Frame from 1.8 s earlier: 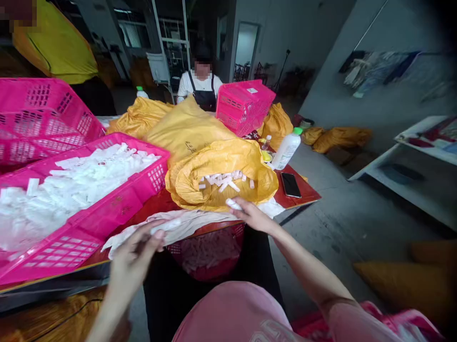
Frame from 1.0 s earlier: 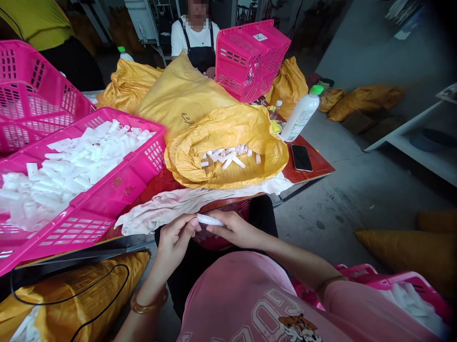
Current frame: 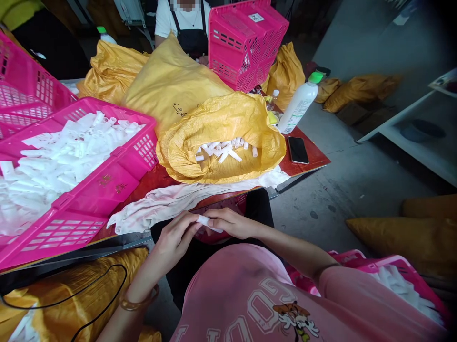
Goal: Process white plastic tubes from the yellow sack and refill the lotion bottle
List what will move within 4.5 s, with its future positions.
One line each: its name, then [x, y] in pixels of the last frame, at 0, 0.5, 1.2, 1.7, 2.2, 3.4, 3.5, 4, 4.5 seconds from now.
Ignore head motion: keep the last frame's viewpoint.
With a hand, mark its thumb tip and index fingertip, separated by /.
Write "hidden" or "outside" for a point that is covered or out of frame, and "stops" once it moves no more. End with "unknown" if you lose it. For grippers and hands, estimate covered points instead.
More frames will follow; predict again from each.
white plastic tube: hidden hidden hidden hidden [241, 161] [209, 217] [205, 218] [209, 220] [209, 218]
left hand: [197, 225]/[201, 222] [196, 230]/[200, 227] [206, 237]/[209, 226] [20, 211]/[25, 203] [44, 198]/[31, 202] [200, 216]/[202, 211] [190, 215]/[191, 206] [193, 222]/[197, 229] [196, 222]/[200, 221]
right hand: [207, 222]/[205, 230] [208, 221]/[203, 226] [216, 237]/[211, 234] [233, 159]/[231, 156] [240, 164]/[239, 158] [207, 223]/[203, 219] [205, 226]/[200, 220] [206, 226]/[202, 224] [206, 226]/[205, 228]

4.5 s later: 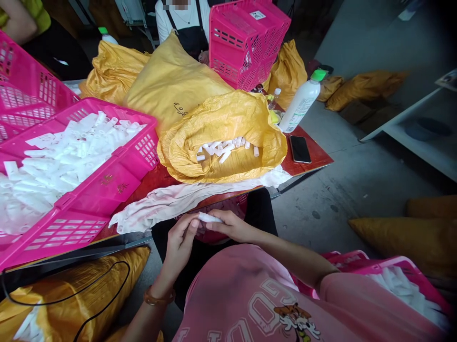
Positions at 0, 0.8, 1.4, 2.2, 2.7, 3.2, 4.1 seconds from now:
white plastic tube: hidden hidden hidden hidden [247, 179] [217, 208] [204, 224]
translucent white sleeve: hidden hidden hidden hidden hidden [78, 200] [199, 223]
left hand: [197, 222]/[201, 221] [198, 227]/[199, 222] [189, 200]/[202, 191] outside [53, 198]/[39, 209] [86, 209]/[88, 205] [192, 219]/[194, 213]
right hand: [207, 226]/[207, 228] [204, 221]/[202, 228] [199, 240]/[196, 239] unknown

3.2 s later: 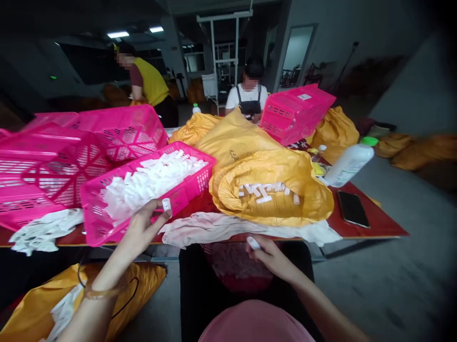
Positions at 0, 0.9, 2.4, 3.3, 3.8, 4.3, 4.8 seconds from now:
white plastic tube: [253, 244] [240, 256] [241, 258] [240, 260] [246, 277] [250, 257] hidden
translucent white sleeve: [166, 205] [235, 254] [239, 255] [238, 259] [245, 275] [250, 257] hidden
left hand: [170, 212]/[168, 210] [230, 246]/[232, 242] [225, 252]/[227, 247] [231, 264]/[236, 262] [234, 269]/[238, 269] [213, 244]/[216, 231] [115, 222]/[114, 220]
right hand: [253, 253]/[250, 254] [237, 266]/[237, 264] [237, 269]/[234, 268] [240, 267]/[232, 264] [242, 261]/[245, 269] [252, 258]/[247, 242] [267, 201]/[266, 197]

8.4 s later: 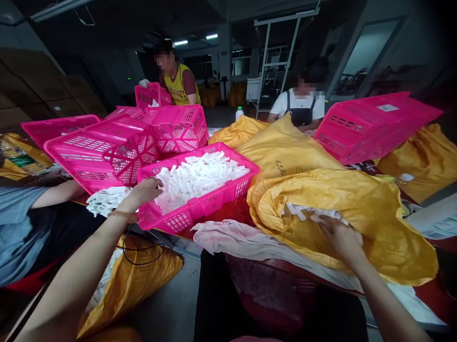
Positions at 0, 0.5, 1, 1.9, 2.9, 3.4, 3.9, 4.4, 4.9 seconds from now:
white plastic tube: hidden [316, 265] [294, 287] [292, 290] [286, 312] [287, 324] [282, 299] hidden hidden
translucent white sleeve: hidden [189, 192] [287, 284] [289, 286] [284, 309] [285, 319] [280, 296] hidden hidden
left hand: [161, 190]/[162, 188] [196, 193]/[188, 189] [293, 290]/[294, 282] [282, 283]/[283, 293] [276, 302]/[281, 305] [278, 311]/[281, 312] [272, 313]/[282, 295] [172, 185]/[175, 182] [176, 195]/[173, 195]
right hand: [318, 222]/[316, 217] [318, 253]/[307, 256] [296, 291]/[288, 285] [290, 298]/[286, 298] [283, 298]/[280, 306] [281, 310]/[278, 309] [283, 316]/[274, 302] [299, 213]/[302, 213] [326, 240]/[323, 238]

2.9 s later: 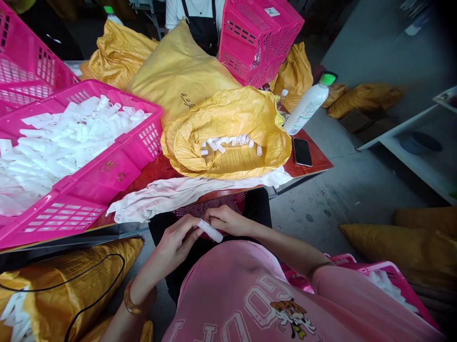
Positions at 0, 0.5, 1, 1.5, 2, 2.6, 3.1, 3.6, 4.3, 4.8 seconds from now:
white plastic tube: hidden hidden hidden hidden [239, 158] [200, 207] [205, 215] [207, 213] [212, 216] hidden
translucent white sleeve: hidden hidden hidden hidden hidden [150, 204] [201, 213] [204, 212] [211, 216] hidden
left hand: [201, 230]/[205, 229] [203, 235]/[206, 234] [205, 237]/[210, 221] outside [39, 189]/[26, 193] [153, 210]/[153, 200] [190, 214]/[191, 196] [194, 216]/[198, 219] [207, 231]/[210, 218] [2, 167]/[10, 161]
right hand: [208, 222]/[207, 229] [206, 232]/[206, 233] [216, 231]/[208, 227] [219, 150]/[222, 150] [236, 163]/[235, 163] [200, 218]/[198, 219] [204, 226]/[202, 225] [207, 221]/[203, 221] [212, 227]/[208, 221] [226, 148]/[219, 148]

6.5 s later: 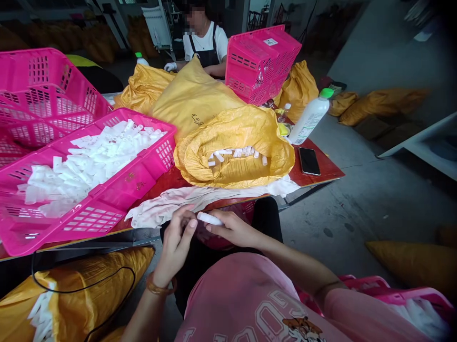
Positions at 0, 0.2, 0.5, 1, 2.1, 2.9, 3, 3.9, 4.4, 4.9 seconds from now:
white plastic tube: [211, 219] [211, 222] [210, 219] [213, 220] [219, 235] hidden hidden hidden hidden hidden
translucent white sleeve: [207, 219] [208, 221] [207, 219] [211, 219] [218, 234] hidden hidden hidden hidden hidden
white plastic tube: hidden hidden hidden hidden hidden hidden hidden [213, 208] [216, 220] [218, 221]
translucent white sleeve: hidden hidden hidden hidden hidden hidden hidden [187, 210] [213, 219] [215, 220]
left hand: [195, 222]/[197, 208] [197, 222]/[200, 224] [201, 221]/[202, 230] [205, 219]/[206, 230] [210, 233]/[213, 232] [96, 169]/[102, 167] [72, 163]/[78, 165] [186, 217]/[185, 207] [202, 219]/[202, 212] [208, 222]/[209, 232]
right hand: [207, 229]/[204, 226] [207, 231]/[204, 229] [214, 222]/[209, 219] [217, 223]/[214, 220] [214, 232]/[223, 232] [259, 155]/[265, 161] [258, 156]/[263, 162] [207, 216]/[204, 215] [214, 232]/[210, 230] [214, 230]/[213, 230]

